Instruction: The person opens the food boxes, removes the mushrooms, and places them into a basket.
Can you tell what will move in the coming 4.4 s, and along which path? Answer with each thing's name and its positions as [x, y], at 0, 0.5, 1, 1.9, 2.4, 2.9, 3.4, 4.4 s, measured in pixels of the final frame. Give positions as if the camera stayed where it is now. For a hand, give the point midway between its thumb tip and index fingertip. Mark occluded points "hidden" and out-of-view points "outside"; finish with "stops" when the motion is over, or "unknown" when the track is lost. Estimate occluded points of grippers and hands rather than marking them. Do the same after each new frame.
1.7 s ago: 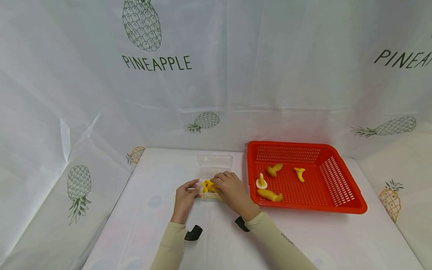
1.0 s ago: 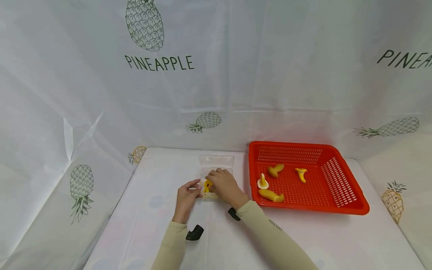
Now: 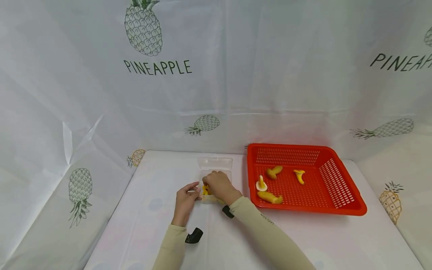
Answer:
yellow chanterelle mushroom: [206, 188] [208, 187] [221, 178] [261, 176] [276, 180] [281, 185] stops
right hand: [207, 189] [208, 188] [222, 187] [265, 186] [280, 190] [285, 193] stops

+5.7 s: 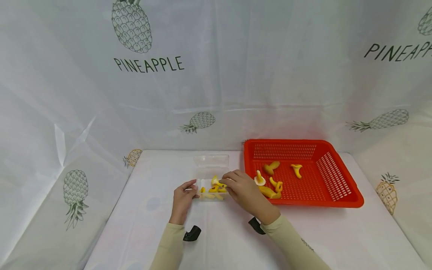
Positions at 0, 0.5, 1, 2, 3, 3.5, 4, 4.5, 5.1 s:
yellow chanterelle mushroom: [216, 181] hidden hidden [212, 180] [265, 174] [271, 174] [271, 175] [268, 182] [268, 182]
right hand: [223, 189] [211, 186] [212, 186] [214, 184] [270, 177] [278, 176] [276, 175] [272, 175] [233, 186]

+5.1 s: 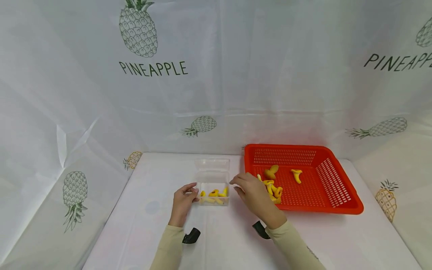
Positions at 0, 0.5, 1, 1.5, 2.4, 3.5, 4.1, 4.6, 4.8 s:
yellow chanterelle mushroom: [206, 198] [206, 198] [206, 198] [206, 198] [206, 197] [240, 184] [270, 185] [283, 186] [286, 187]
right hand: [234, 190] [210, 195] [205, 196] [203, 198] [205, 199] [244, 184] [277, 186] [289, 188] [292, 189]

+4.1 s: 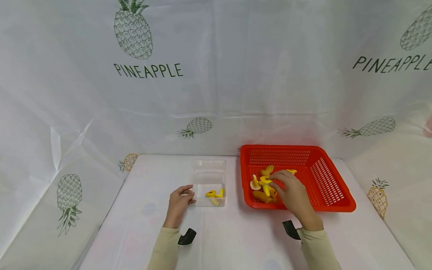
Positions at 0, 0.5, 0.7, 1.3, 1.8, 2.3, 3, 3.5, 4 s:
yellow chanterelle mushroom: [265, 184] [278, 185] [281, 186] [290, 198] [297, 195] stops
right hand: [272, 185] [284, 187] [287, 188] [289, 192] [255, 193] [216, 192] [207, 196] [207, 196] [206, 188]

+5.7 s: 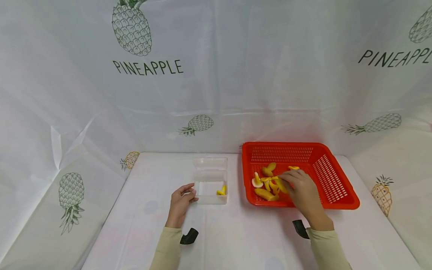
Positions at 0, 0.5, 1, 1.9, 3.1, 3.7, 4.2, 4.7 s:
yellow chanterelle mushroom: [279, 184] [289, 189] [285, 195] stops
yellow chanterelle mushroom: [222, 191] [222, 191] [222, 191] [222, 191] hidden [217, 193] [214, 187] [229, 181]
right hand: [283, 183] [293, 188] [292, 189] [228, 190] [215, 195] [217, 195] [213, 192] [235, 187]

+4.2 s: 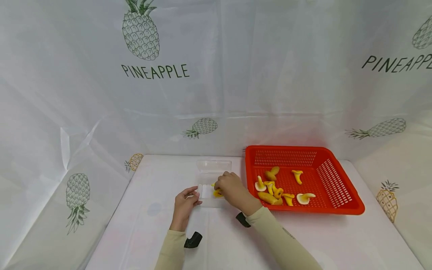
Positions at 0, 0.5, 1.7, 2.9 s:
yellow chanterelle mushroom: [217, 190] [233, 183] [284, 181] [292, 195]
right hand: [217, 194] [239, 190] [292, 186] [293, 194]

